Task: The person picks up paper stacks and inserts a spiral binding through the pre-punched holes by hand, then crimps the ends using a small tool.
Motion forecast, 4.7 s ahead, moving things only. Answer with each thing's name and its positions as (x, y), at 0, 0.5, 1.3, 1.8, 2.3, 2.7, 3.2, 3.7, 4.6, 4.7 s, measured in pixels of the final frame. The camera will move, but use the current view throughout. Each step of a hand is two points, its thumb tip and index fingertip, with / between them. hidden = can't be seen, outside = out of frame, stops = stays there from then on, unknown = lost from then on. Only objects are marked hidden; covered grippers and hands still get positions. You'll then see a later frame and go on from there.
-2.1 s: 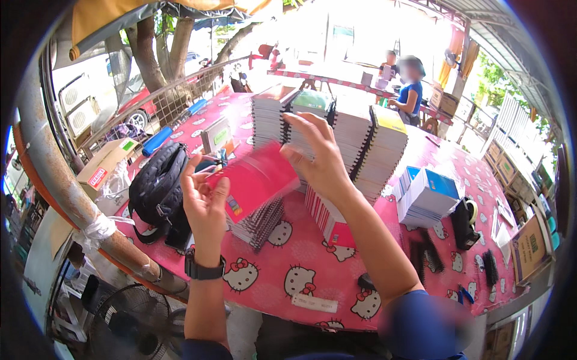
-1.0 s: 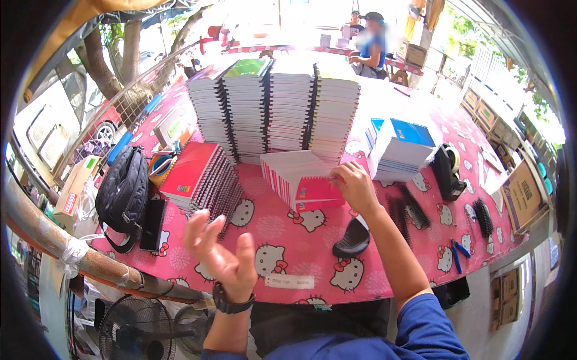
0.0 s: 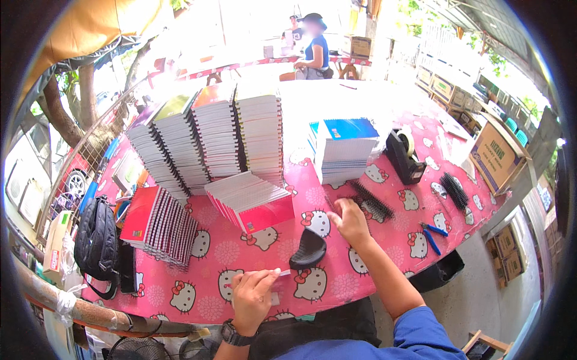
red spiral notebook: (263, 276) (262, 271) (256, 267) (253, 268) (256, 269) (257, 274) (258, 273) (261, 279) (262, 288) (263, 288)
black rubber pad: (308, 250) (308, 250) (308, 250) (308, 250) (308, 250) (309, 250) (305, 253) (298, 265) (293, 287) (294, 288)
black spiral coil: (334, 207) (349, 211) (315, 261) (308, 262) (308, 272) (317, 288) (313, 285) (309, 279) (314, 300) (315, 300)
left hand: (270, 282)/(277, 272) (276, 277)/(280, 268) (287, 273)/(286, 265) (287, 273)/(286, 265) (286, 276)/(286, 265) (298, 282)/(292, 273) (281, 281)/(274, 270) (280, 284)/(272, 277) (274, 294)/(271, 283) (273, 295)/(270, 285)
right hand: (329, 213)/(336, 206) (346, 208)/(340, 196) (308, 266)/(303, 257) (303, 268)/(297, 259) (299, 277)/(289, 257) (313, 267)/(306, 238) (315, 254)/(301, 250) (311, 265)/(295, 265) (310, 285)/(290, 282) (307, 290)/(287, 287)

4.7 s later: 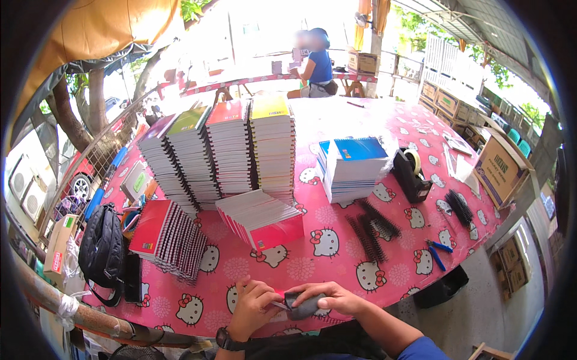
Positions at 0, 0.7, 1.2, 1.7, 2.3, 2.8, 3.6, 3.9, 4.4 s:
black rubber pad: (305, 304) (324, 265) (310, 280) (310, 283) (312, 282) (298, 300) (283, 299) (278, 290) (314, 257)
black spiral coil: (323, 316) (328, 303) (324, 304) (318, 306) (326, 304) (313, 312) (300, 312) (287, 309) (288, 295)
left hand: (281, 310)/(279, 300) (290, 303)/(293, 297) (291, 304)/(292, 295) (290, 311)/(293, 297) (295, 307)/(294, 294) (282, 305)/(281, 290) (255, 296)/(251, 284) (257, 293)/(255, 280) (265, 294)/(266, 282)
right hand: (317, 306)/(296, 303) (320, 279)/(326, 257) (323, 279)/(305, 276) (322, 281)/(303, 276) (332, 275)/(306, 280) (309, 305)/(295, 298) (296, 290)/(280, 285) (288, 291)/(277, 285) (294, 295)/(291, 265)

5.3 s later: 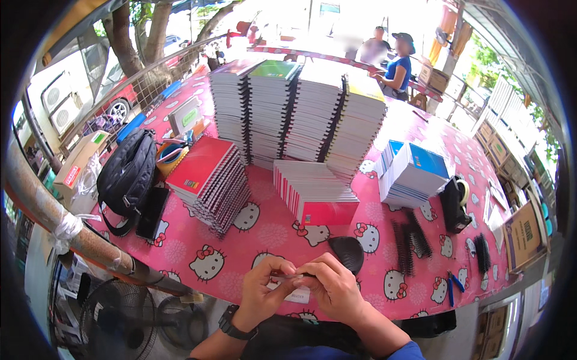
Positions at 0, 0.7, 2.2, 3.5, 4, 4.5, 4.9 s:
red spiral notebook: (290, 276) (229, 173) (201, 162) stops
red spiral notebook: (329, 213) (329, 213) (301, 244) (310, 228) (311, 232) (312, 233) (304, 232)
black spiral coil: (295, 275) (254, 186) hidden hidden hidden hidden hidden
black spiral coil: hidden hidden hidden hidden (387, 248) (399, 244) (404, 244)
left hand: (298, 281)/(290, 270) (206, 191)/(195, 173) (298, 254)/(294, 232) (314, 233)/(335, 221) (330, 234)/(333, 226) (328, 234)/(331, 227) (318, 233)/(318, 226)
right hand: (298, 283)/(301, 269) (265, 132)/(268, 132) (319, 248)/(322, 238) (402, 236)/(404, 233) (378, 248)/(386, 240) (401, 234)/(401, 232) (408, 232)/(403, 228)

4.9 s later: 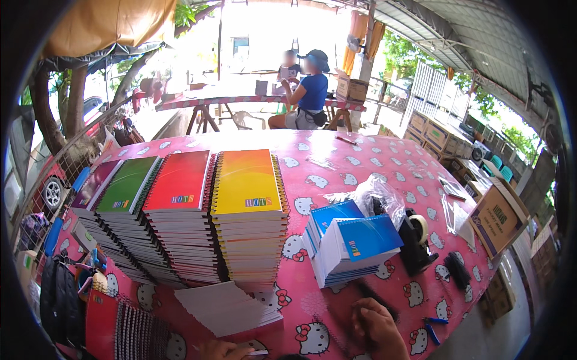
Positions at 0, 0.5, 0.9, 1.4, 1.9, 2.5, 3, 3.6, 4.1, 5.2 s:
red spiral notebook: (239, 352) (236, 351) (236, 343) (236, 349) outside outside outside outside outside outside
black spiral coil: (361, 322) (370, 310) (382, 326) (456, 323) outside outside outside outside outside outside
left hand: (252, 357)/(250, 351) (254, 355)/(255, 347) (253, 347)/(256, 338) (254, 351)/(258, 343) outside outside outside outside outside outside
right hand: (362, 309)/(355, 304) (376, 301)/(370, 298) (394, 303)/(396, 300) (476, 294)/(470, 283) outside/(277, 359) outside outside outside outside outside

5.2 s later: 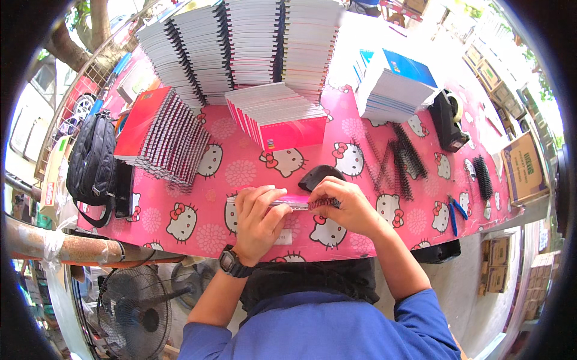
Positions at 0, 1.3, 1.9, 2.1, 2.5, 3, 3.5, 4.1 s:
red spiral notebook: (275, 202) (270, 204) (270, 209) (273, 207) (269, 209) (267, 210) (276, 213) (279, 212)
black rubber pad: (320, 177) (322, 185) (331, 186) (314, 205) (300, 207) (294, 216) (273, 201) (262, 205)
black spiral coil: (325, 203) (337, 214) (330, 218) (324, 229) (327, 230) (317, 230) (305, 225) (294, 218)
left hand: (282, 211)/(287, 207) (304, 220)/(301, 205) (292, 223)/(289, 209) (295, 222)/(291, 197) (297, 224)/(281, 181) (276, 219)/(251, 193) (277, 221)/(254, 202) (276, 217)/(254, 201)
right hand: (316, 212)/(314, 198) (327, 193)/(317, 174) (338, 203)/(326, 180) (327, 217)/(311, 199) (315, 210)/(298, 202) (319, 218)/(295, 210) (294, 209)/(283, 196) (278, 206)/(271, 190)

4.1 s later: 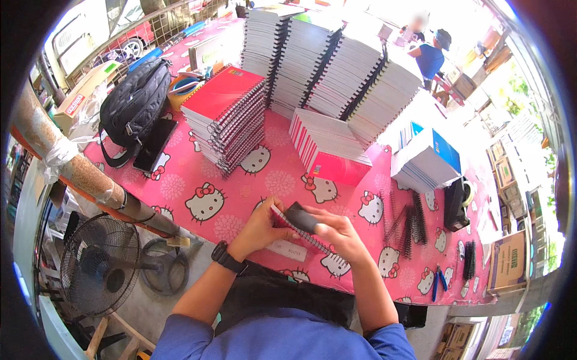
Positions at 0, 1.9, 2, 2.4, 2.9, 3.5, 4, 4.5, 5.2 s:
red spiral notebook: (299, 231) (257, 177) (252, 170) (228, 96) (225, 98) (222, 90) stops
red spiral notebook: (340, 169) (340, 169) (340, 169) (340, 169) (340, 169) (345, 168) (340, 189) (327, 228) (330, 216)
black rubber pad: (302, 218) hidden hidden (338, 183) (338, 183) (342, 204) (352, 207) stops
black spiral coil: (312, 240) (275, 174) (268, 159) (211, 83) (214, 83) hidden hidden hidden hidden
black spiral coil: hidden hidden hidden hidden hidden (398, 211) (401, 219) (391, 216) (392, 231)
left hand: (296, 234)/(282, 213) (264, 185)/(254, 165) (249, 167)/(236, 147) (198, 93)/(187, 89) (184, 92)/(200, 87) (349, 166)/(352, 155) (337, 183)/(345, 179) (326, 237)/(344, 229) (328, 223)/(346, 217)
right hand: (310, 225)/(304, 210) (266, 185)/(275, 150) (260, 169)/(275, 116) (260, 73)/(259, 75) (258, 78)/(260, 80) (324, 220)/(329, 207) (388, 212)/(391, 209) (378, 223)/(379, 210) (366, 234)/(363, 225)

